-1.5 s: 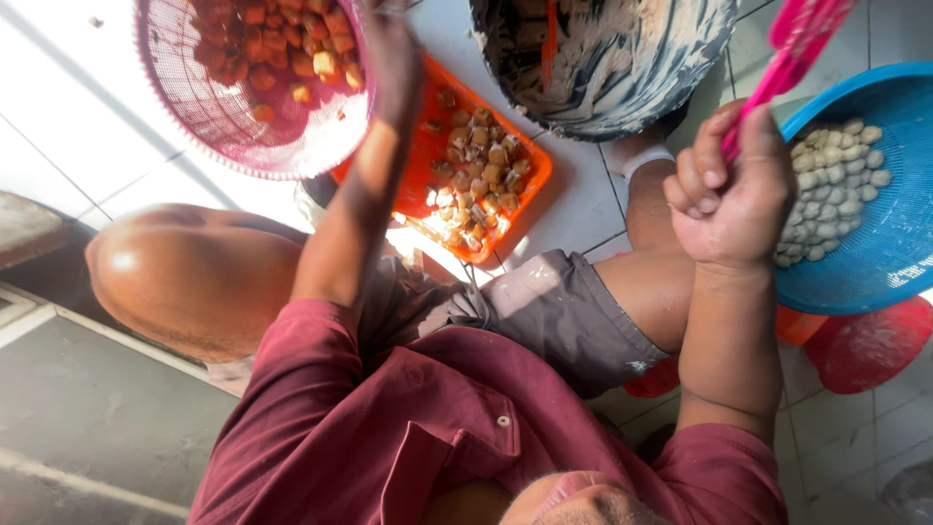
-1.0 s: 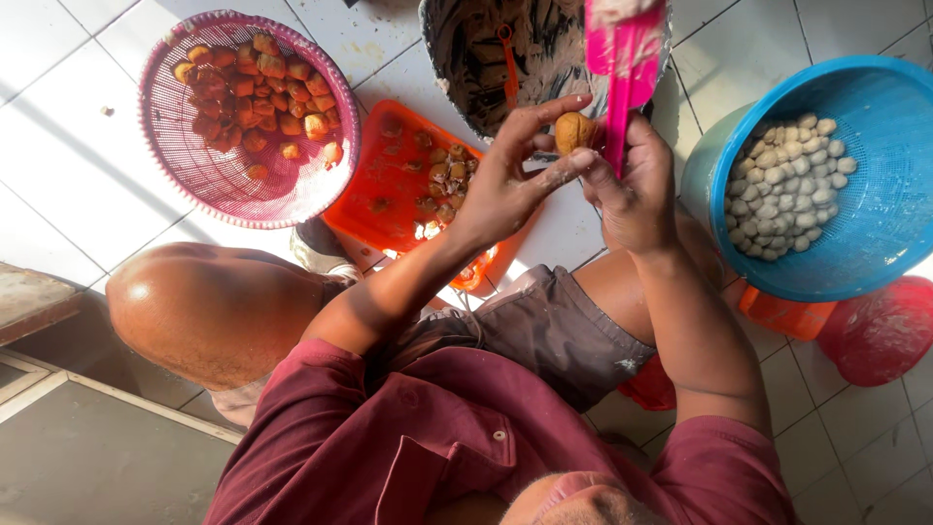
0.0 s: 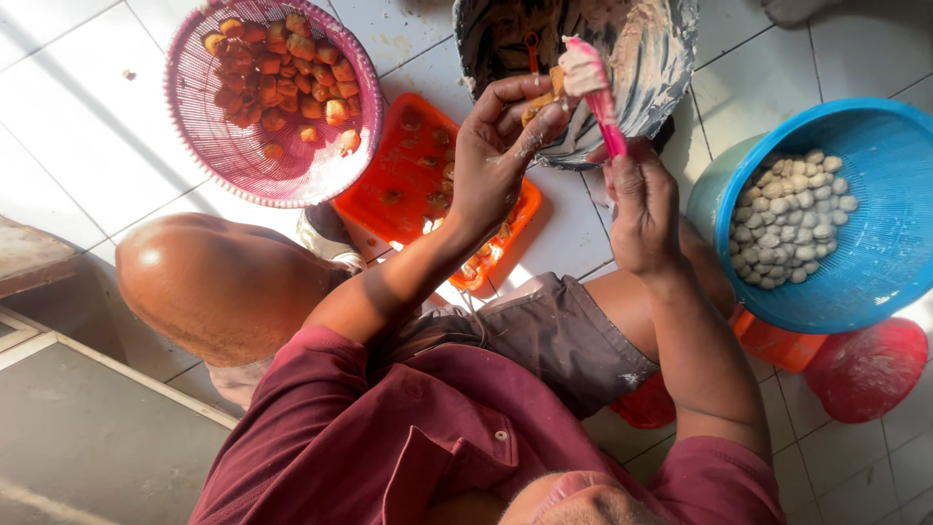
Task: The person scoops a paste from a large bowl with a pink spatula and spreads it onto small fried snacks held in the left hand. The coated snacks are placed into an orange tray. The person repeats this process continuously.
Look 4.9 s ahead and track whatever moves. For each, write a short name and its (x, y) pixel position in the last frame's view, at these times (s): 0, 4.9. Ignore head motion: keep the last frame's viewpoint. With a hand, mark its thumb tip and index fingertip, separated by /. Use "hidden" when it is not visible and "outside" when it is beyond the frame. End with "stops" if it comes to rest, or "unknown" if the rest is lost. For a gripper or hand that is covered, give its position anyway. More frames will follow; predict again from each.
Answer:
pink spatula: (599, 102) (715, 52)
right hand: (623, 155)/(594, 162) (711, 92)/(712, 97)

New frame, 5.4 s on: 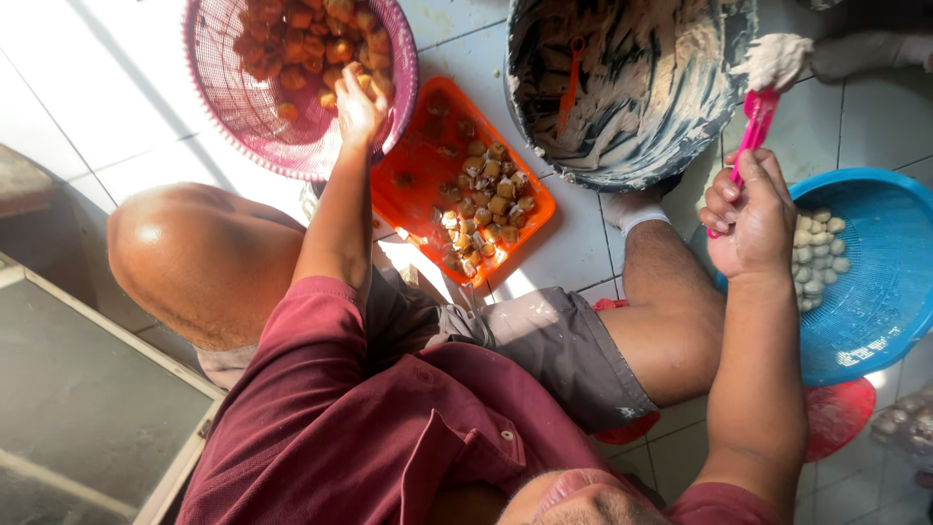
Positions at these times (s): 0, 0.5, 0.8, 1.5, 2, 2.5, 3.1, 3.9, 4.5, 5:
pink spatula: (757, 124) (740, 123) (759, 121) (773, 123) (780, 120) (775, 131) (727, 134) (715, 156) (736, 158) (756, 173)
small fried snack: hidden hidden (413, 36) (672, 173) (683, 165) (667, 139) (689, 74) (643, 94) (557, 71) (473, 158)
left hand: (391, 81)/(357, 48) (376, 83)/(358, 73) (431, 19)/(414, 15) (667, 178)/(671, 161) (656, 202)/(651, 178) (651, 128)/(650, 140) (672, 120)/(672, 79) (644, 124)/(654, 83) (558, 100)/(557, 59) (489, 159)/(482, 129)
right hand: (748, 155)/(737, 162) (732, 156)/(714, 161) (726, 157)/(719, 163) (707, 160)/(719, 163) (700, 164)/(722, 159) (717, 168)/(714, 165) (740, 173)/(723, 144) (722, 180)/(742, 156) (741, 175)/(699, 175) (766, 192)/(732, 197)

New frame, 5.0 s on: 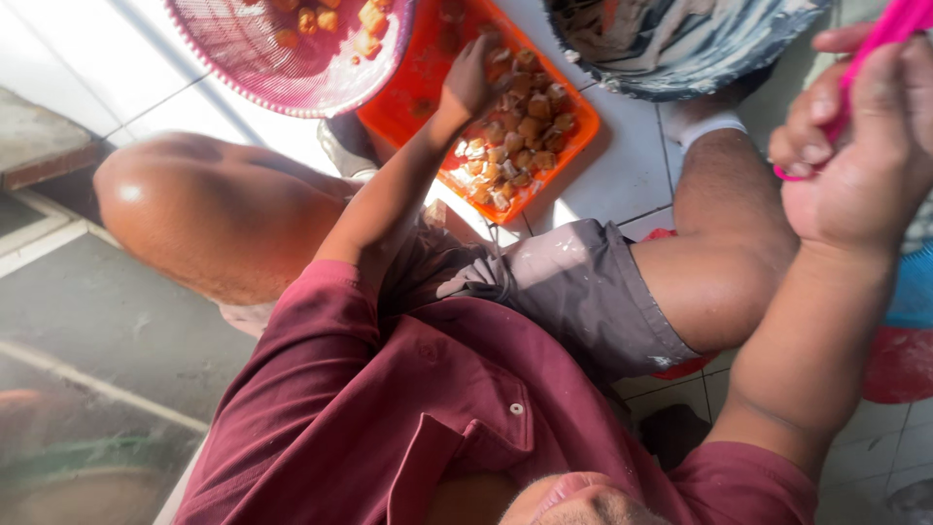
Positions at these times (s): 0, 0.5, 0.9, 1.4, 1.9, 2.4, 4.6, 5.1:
pink spatula: (882, 44) (890, 87) outside (841, 26) (838, 31) (756, 31) (836, 92) (854, 71)
small fried snack: hidden hidden hidden (727, 74) (700, 89) outside hidden hidden
right hand: (895, 72)/(838, 84) (917, 79)/(883, 78) (905, 39)/(868, 57) (723, 100)/(772, 64) (741, 104)/(760, 78) (762, 76)/(705, 87) (881, 106)/(799, 127) (888, 105)/(804, 126)

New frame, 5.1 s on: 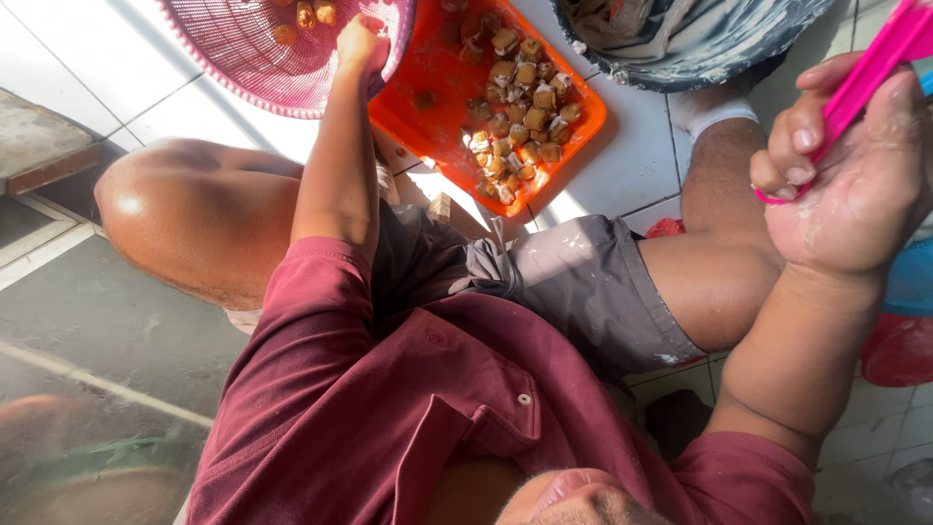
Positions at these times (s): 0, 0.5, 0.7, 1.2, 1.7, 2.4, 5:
pink spatula: (872, 70) (858, 21) (807, 30) (804, 33) (765, 41) (779, 20) (829, 53)
small fried snack: hidden hidden (701, 28) (695, 98) outside (714, 31) hidden
left hand: (394, 23)/(378, 0) outside (685, 47)/(699, 6) (676, 79)/(661, 100) outside (680, 87)/(666, 3) unknown
right hand: (907, 106)/(818, 125) (782, 83)/(773, 81) (679, 118)/(725, 87) (746, 97)/(729, 107) (772, 85)/(696, 105) (782, 68)/(791, 36) (843, 96)/(775, 131)

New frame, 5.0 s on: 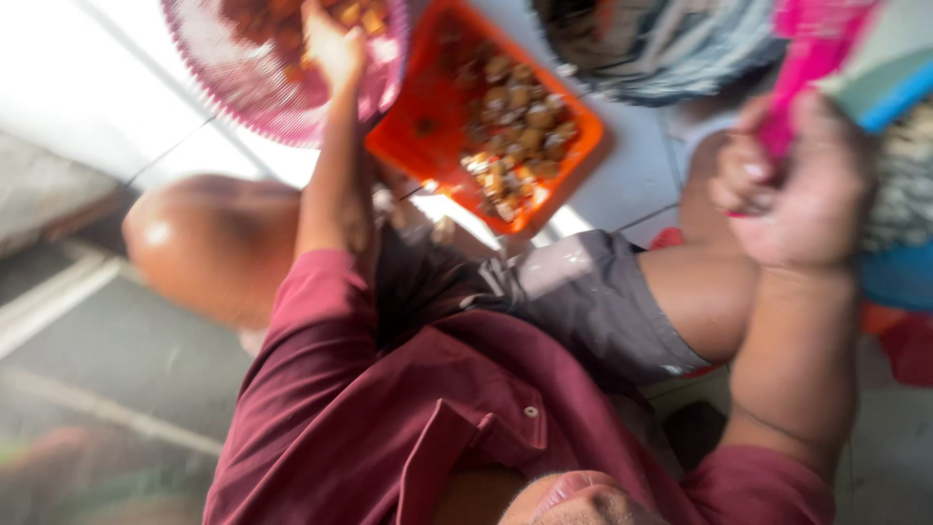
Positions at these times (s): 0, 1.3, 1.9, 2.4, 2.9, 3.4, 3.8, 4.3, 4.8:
pink spatula: (805, 66) (834, 11) (724, 46) (725, 26) (706, 14) (750, 23) (698, 64) (663, 70) hidden
small fried snack: hidden (687, 96) outside outside outside outside outside hidden hidden
right hand: (823, 106)/(759, 142) (726, 110)/(738, 92) (729, 93)/(678, 112) (701, 102)/(698, 94) (720, 97)/(696, 64) (746, 87)/(766, 51) (714, 115)/(724, 74) (683, 111)/(686, 83) (762, 100)/(738, 117)

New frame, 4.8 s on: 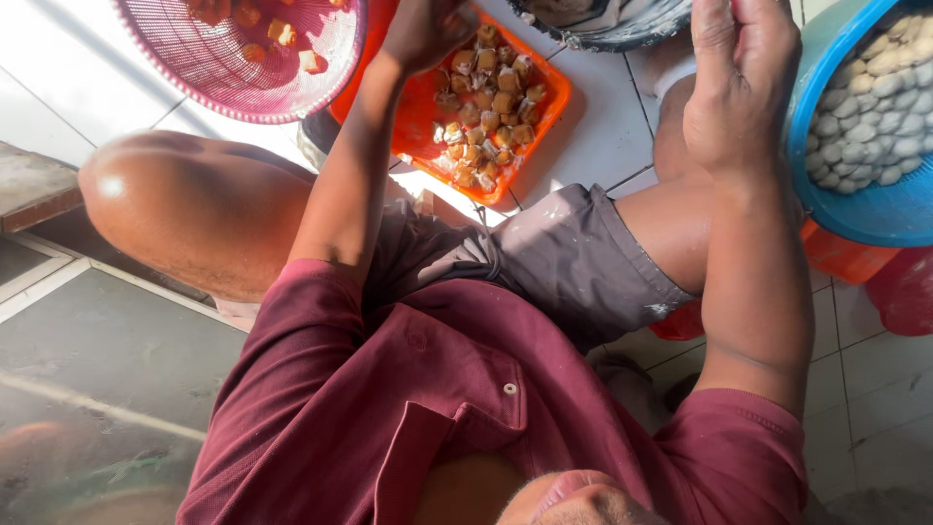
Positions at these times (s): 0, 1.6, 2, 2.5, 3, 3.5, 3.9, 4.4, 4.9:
pink spatula: hidden (553, 6) (549, 17) outside outside outside outside outside outside
left hand: (470, 28)/(461, 10) (523, 30)/outside (526, 21)/outside unknown
right hand: outside/(694, 24) (565, 11)/(561, 1) (557, 23)/(555, 9) outside outside outside outside (633, 22)/outside outside

